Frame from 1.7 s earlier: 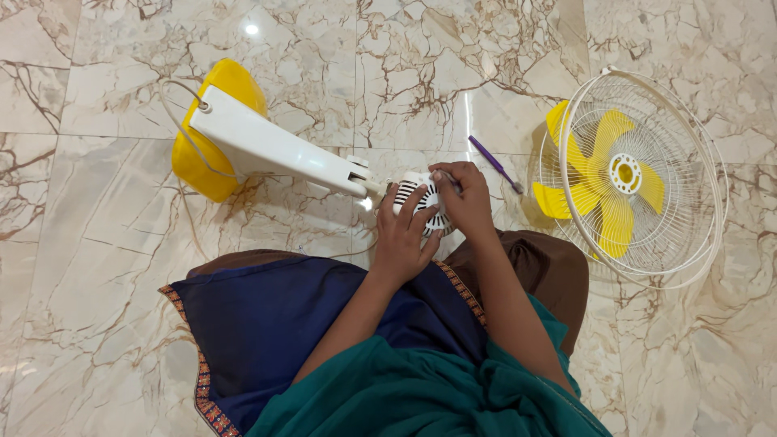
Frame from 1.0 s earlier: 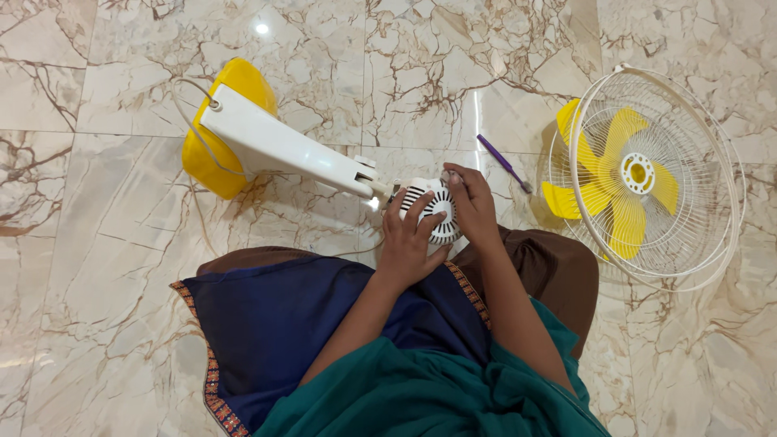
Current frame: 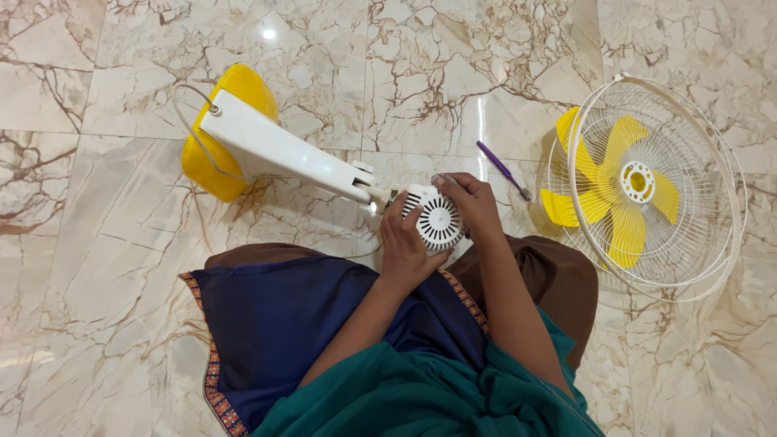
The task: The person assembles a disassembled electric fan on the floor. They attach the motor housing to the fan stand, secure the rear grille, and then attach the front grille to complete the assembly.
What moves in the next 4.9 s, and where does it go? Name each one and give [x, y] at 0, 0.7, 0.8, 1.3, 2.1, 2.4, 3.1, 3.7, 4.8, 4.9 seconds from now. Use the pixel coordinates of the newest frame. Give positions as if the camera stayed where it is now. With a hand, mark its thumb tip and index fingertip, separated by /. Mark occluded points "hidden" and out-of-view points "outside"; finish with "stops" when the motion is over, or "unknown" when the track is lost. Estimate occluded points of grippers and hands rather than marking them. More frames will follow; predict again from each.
small grey-purple cloth: [442, 183] [446, 198] [444, 199] [457, 188] [451, 204] [460, 203] [478, 197] [503, 206] [460, 177] [459, 177]
right hand: [440, 183]/[437, 181] [444, 206]/[439, 187] [443, 211]/[440, 191] [453, 188]/[446, 185] [447, 212]/[450, 187] [453, 207]/[453, 187] [483, 191]/[476, 183] [507, 188]/[503, 182] [443, 182]/[447, 184] [443, 180]/[447, 184]

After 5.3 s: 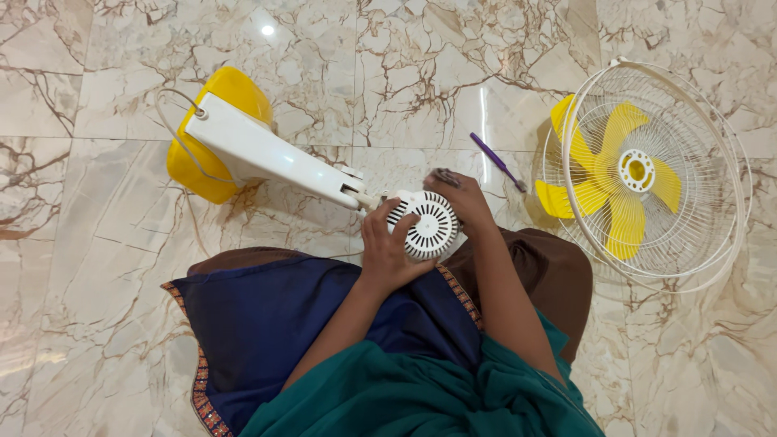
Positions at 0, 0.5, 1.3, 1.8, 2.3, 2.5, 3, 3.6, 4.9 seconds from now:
small grey-purple cloth: [447, 178] [451, 197] [451, 188] [454, 186] [458, 187] [468, 190] [457, 198] [460, 194] [468, 203]
right hand: [429, 182]/[428, 183] [434, 200]/[437, 187] [433, 188]/[433, 188] [435, 186]/[435, 187] [439, 186]/[438, 188] [454, 183]/[451, 185] [438, 199]/[437, 194] [443, 190]/[445, 192] [450, 197]/[445, 198]

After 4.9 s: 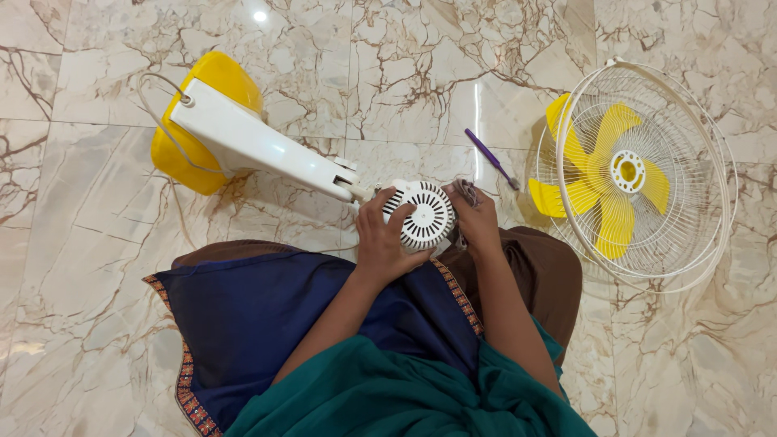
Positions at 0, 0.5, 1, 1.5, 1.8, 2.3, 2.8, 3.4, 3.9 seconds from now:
right hand: [449, 189]/[444, 190] [458, 193]/[454, 190] [448, 194]/[445, 191] [449, 192]/[444, 196] [457, 189]/[456, 190] [456, 193]/[457, 194] [455, 190]/[451, 189] [461, 212]/[456, 193] [458, 196]/[457, 194]

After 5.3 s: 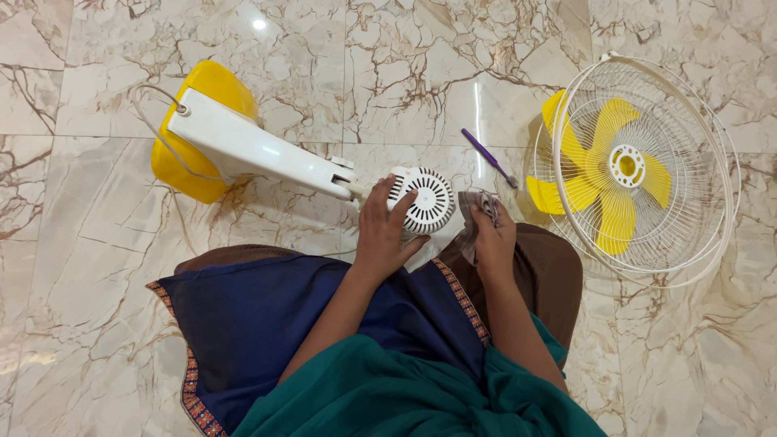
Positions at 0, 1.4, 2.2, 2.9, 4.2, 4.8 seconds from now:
right hand: [474, 207]/[471, 196] [461, 202]/[462, 199] [458, 203]/[459, 201] [460, 204]/[462, 204] [449, 215]/[454, 211] [456, 208]/[458, 204]

